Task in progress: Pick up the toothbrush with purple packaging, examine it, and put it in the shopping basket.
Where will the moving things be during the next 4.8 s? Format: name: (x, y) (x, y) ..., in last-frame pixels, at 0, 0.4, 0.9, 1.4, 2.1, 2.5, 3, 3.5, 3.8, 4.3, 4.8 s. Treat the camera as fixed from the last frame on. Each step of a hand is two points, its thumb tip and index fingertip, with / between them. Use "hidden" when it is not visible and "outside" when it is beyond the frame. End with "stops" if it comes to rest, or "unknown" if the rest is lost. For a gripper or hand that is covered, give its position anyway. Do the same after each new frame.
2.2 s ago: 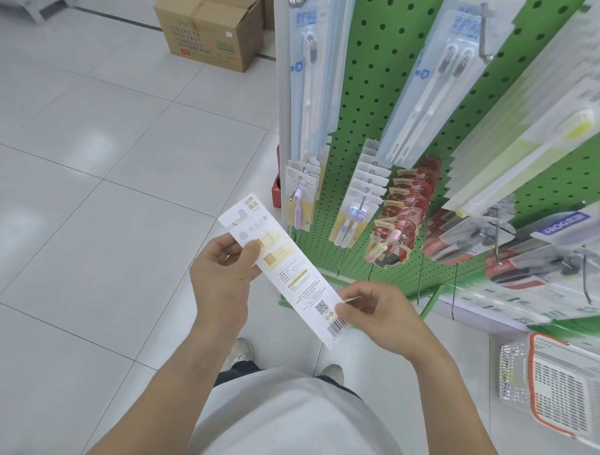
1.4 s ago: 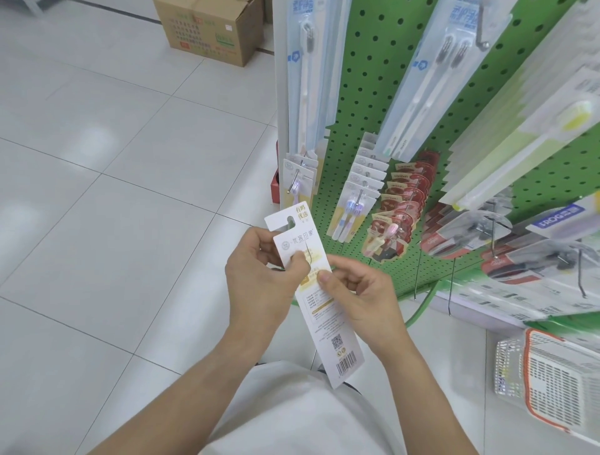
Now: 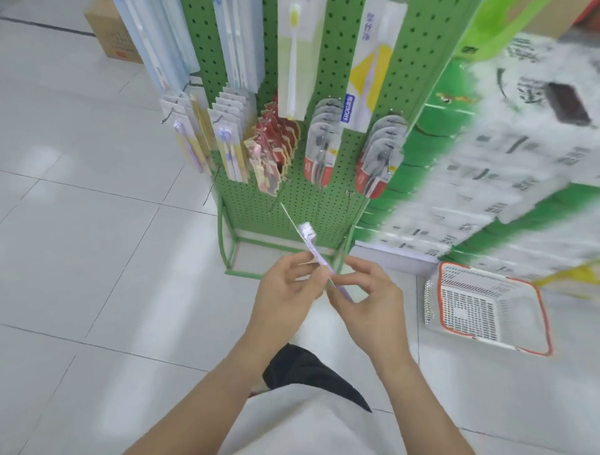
purple toothbrush in white-yellow pack: (321, 261) (446, 336) outside (551, 306) (454, 308) (454, 309) (454, 309) (454, 309) (454, 309) hidden hidden
left hand: (328, 270)/(317, 258) (441, 340)/(445, 329) outside (550, 292)/(545, 287) (456, 325)/(454, 327) (505, 329)/(502, 332) (495, 329)/(499, 333) (332, 288)/(339, 287) (244, 220)/(250, 219) (157, 130)/(155, 117) (164, 119)/(166, 122)
right hand: (333, 290)/(328, 281) (454, 370)/(462, 349) outside (557, 311)/(560, 309) (460, 319)/(458, 318) (510, 320)/(507, 320) (503, 338)/(502, 340) (353, 288)/(351, 290) (276, 217)/(272, 214) (183, 154)/(187, 128) (169, 141)/(182, 116)

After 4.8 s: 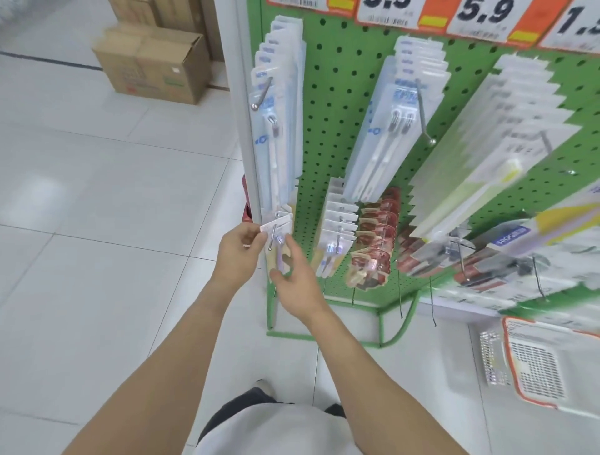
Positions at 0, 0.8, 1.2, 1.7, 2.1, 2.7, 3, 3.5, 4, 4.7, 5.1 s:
purple toothbrush in white-yellow pack: (277, 250) (261, 303) (325, 339) (349, 343) (343, 334) (329, 318) (322, 308) (323, 305) (328, 308) (330, 308) (324, 301)
left hand: (263, 235)/(265, 238) (245, 264)/(246, 272) (296, 278)/(301, 285) (330, 298)/(331, 293) (332, 303)/(337, 295) (317, 298)/(322, 295) (313, 295)/(316, 291) (318, 301)/(318, 294) (337, 323)/(327, 301) (337, 320)/(327, 304) (330, 305)/(324, 291)
right hand: (277, 269)/(286, 233) (291, 300)/(286, 286) (329, 296)/(321, 300) (357, 301)/(350, 313) (354, 307)/(348, 305) (343, 329)/(338, 319) (343, 332)/(338, 326) (347, 357)/(342, 331) (353, 365)/(345, 338) (354, 361)/(346, 335) (350, 348)/(341, 334)

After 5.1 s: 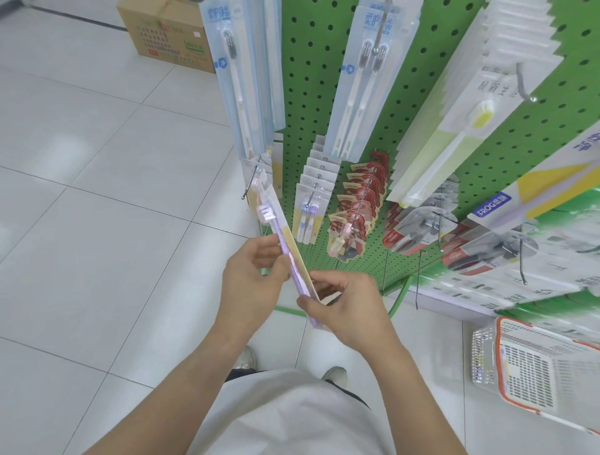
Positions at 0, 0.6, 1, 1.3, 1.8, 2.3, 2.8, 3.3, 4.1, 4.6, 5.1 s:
purple toothbrush in white-yellow pack: (290, 255) (287, 250) (287, 264) (303, 275) (305, 281) (302, 293) (294, 282) (296, 258) (280, 247) (275, 258) (264, 292)
left hand: (288, 254)/(284, 240) (276, 256)/(281, 239) (269, 243)/(258, 231) (283, 253)/(273, 240) (280, 245)/(270, 240) (273, 251)/(264, 243) (284, 260)/(262, 227) (301, 276)/(268, 223) (289, 275)/(252, 221) (281, 286)/(257, 238) (273, 286)/(268, 255)
right hand: (302, 298)/(292, 281) (304, 268)/(307, 243) (313, 275)/(304, 251) (309, 266)/(311, 253) (315, 275)/(314, 260) (307, 287)/(306, 270) (305, 300)/(302, 265) (317, 289)/(315, 258) (315, 290)/(306, 269) (282, 309)/(299, 297) (268, 348)/(275, 340)

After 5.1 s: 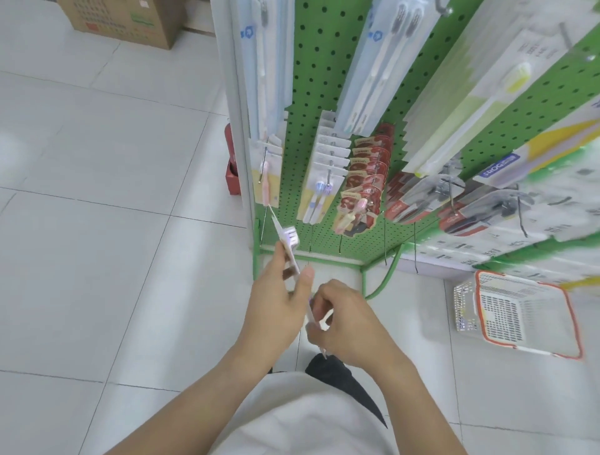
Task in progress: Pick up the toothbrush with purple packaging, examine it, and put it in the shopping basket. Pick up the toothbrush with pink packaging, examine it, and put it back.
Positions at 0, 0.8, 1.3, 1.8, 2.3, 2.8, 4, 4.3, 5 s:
purple toothbrush in white-yellow pack: (299, 275) (439, 360) (519, 370) (575, 332) (518, 321) (498, 315) (493, 318) stops
left hand: (310, 268)/(296, 238) (465, 375)/(469, 352) (559, 377)/(562, 370) outside/(590, 320) (502, 331)/(500, 334) (495, 338)/(495, 340) (511, 435)/(516, 437) (451, 365)/(456, 364) (313, 241)/(318, 244)
right hand: (310, 328)/(317, 320) (498, 429)/(512, 431) (588, 434)/(594, 433) outside (531, 329)/(531, 334) (512, 328)/(509, 332) (540, 415)/(536, 412) (460, 346)/(458, 344) (335, 238)/(336, 235)

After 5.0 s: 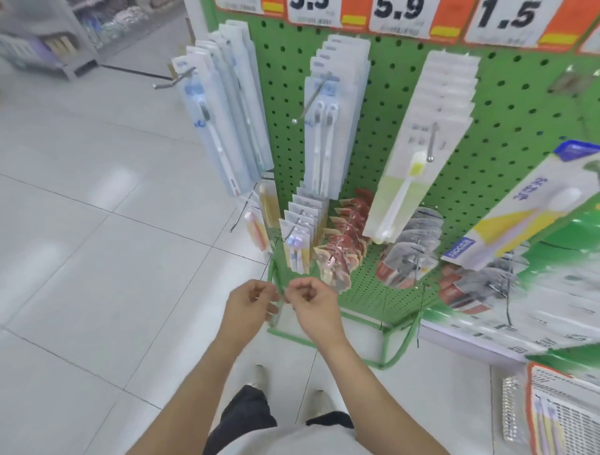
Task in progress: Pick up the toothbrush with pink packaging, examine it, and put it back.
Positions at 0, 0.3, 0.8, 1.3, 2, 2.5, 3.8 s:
pink toothbrush in white-yellow pack: (256, 230) (256, 230) (260, 228) (239, 261) (252, 299) (290, 307) (271, 276)
left hand: (269, 289)/(274, 293) (229, 231)/(229, 220) (240, 209)/(240, 212) (223, 224)/(228, 228) (228, 251)/(239, 252) (261, 258)/(270, 263) (235, 249)/(244, 248)
right hand: (289, 291)/(290, 288) (250, 261)/(253, 237) (248, 231)/(265, 204) (236, 243)/(237, 226) (245, 256)/(245, 267) (276, 273)/(276, 275) (295, 328)/(290, 319)

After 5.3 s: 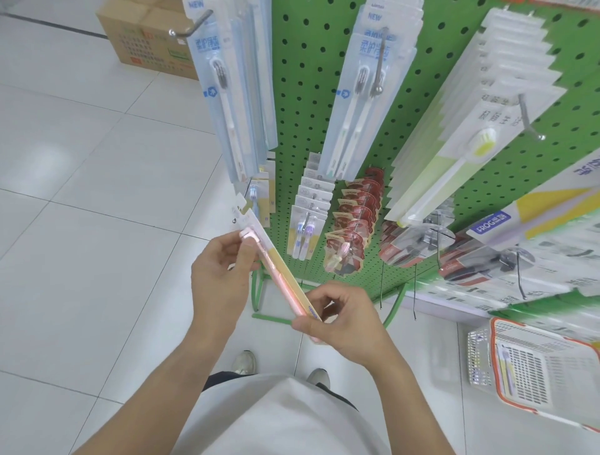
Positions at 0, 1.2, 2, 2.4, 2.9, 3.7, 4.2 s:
pink toothbrush in white-yellow pack: (277, 269) (286, 279) (286, 290) (276, 286) (268, 273) (289, 281) (272, 262)
left hand: (247, 237)/(247, 234) (279, 247)/(256, 234) (271, 249)/(255, 229) (269, 263)/(252, 247) (263, 270)/(257, 261) (288, 278)/(278, 269) (274, 257)/(269, 260)
right hand: (289, 324)/(300, 310) (292, 300)/(298, 260) (292, 301)/(297, 270) (296, 326)/(296, 314) (302, 342)/(299, 320) (298, 338)/(305, 326) (279, 309)/(285, 256)

